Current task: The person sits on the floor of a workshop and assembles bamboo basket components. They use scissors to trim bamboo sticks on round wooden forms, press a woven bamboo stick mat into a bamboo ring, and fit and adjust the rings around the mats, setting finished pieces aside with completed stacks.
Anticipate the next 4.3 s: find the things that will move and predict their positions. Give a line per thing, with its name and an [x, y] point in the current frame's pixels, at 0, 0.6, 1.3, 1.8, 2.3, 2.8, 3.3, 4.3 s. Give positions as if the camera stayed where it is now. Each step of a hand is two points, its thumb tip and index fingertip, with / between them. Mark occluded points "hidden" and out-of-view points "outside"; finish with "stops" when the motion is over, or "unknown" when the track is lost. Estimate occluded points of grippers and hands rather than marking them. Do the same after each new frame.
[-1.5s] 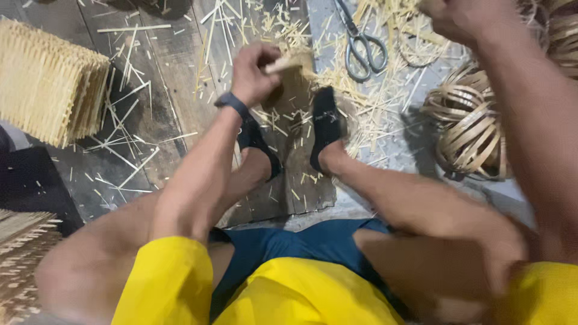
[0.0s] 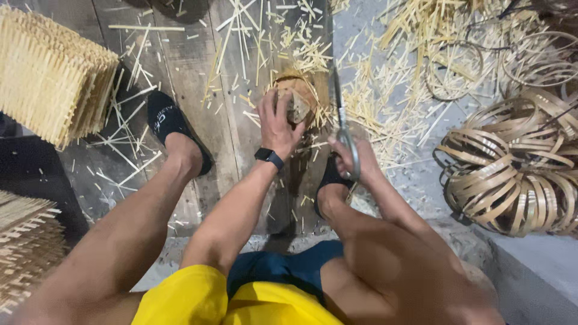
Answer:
large metal scissors: [343, 126] [360, 107] [353, 100] [368, 96] [358, 106] [352, 101] [358, 96] [352, 101]
round wooden form with block handle: [296, 99] [308, 104] [310, 105] [307, 104] [302, 104] [300, 103] [296, 105] [302, 108]
bamboo ring with woven mat: [297, 92] [308, 98] [308, 98] [306, 101] [302, 101] [300, 101] [296, 101] [302, 105]
left hand: [300, 123]/[288, 91] [308, 129]/[309, 97] [306, 123]/[301, 91] [299, 125]/[307, 93] [306, 129]/[309, 102] [307, 128]/[312, 104] [305, 121]/[284, 89] [310, 128]/[311, 96]
right hand: [333, 142]/[337, 154] [369, 115]/[383, 108] [358, 114]/[380, 102] [369, 112]/[395, 95] [360, 119]/[382, 106] [363, 112]/[377, 100] [365, 111]/[383, 100] [358, 116]/[378, 96]

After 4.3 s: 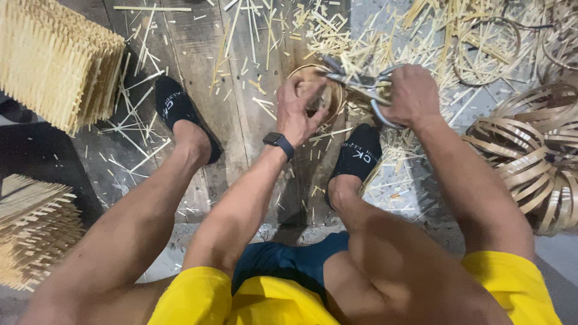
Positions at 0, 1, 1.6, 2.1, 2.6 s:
large metal scissors: [368, 87] [403, 62] stops
round wooden form with block handle: [315, 94] [321, 119] [312, 110] [312, 110] [329, 114]
bamboo ring with woven mat: [315, 91] [324, 103] [312, 111] [312, 111] [312, 98]
left hand: [323, 115]/[324, 81] [313, 86]/[314, 80] [295, 117]/[300, 112] [300, 125]/[297, 112] [312, 98]/[307, 88]
right hand: [374, 103]/[398, 81] [340, 101]/[342, 95] [337, 111]/[336, 115] [335, 123]/[335, 125] [320, 117]/[325, 108]

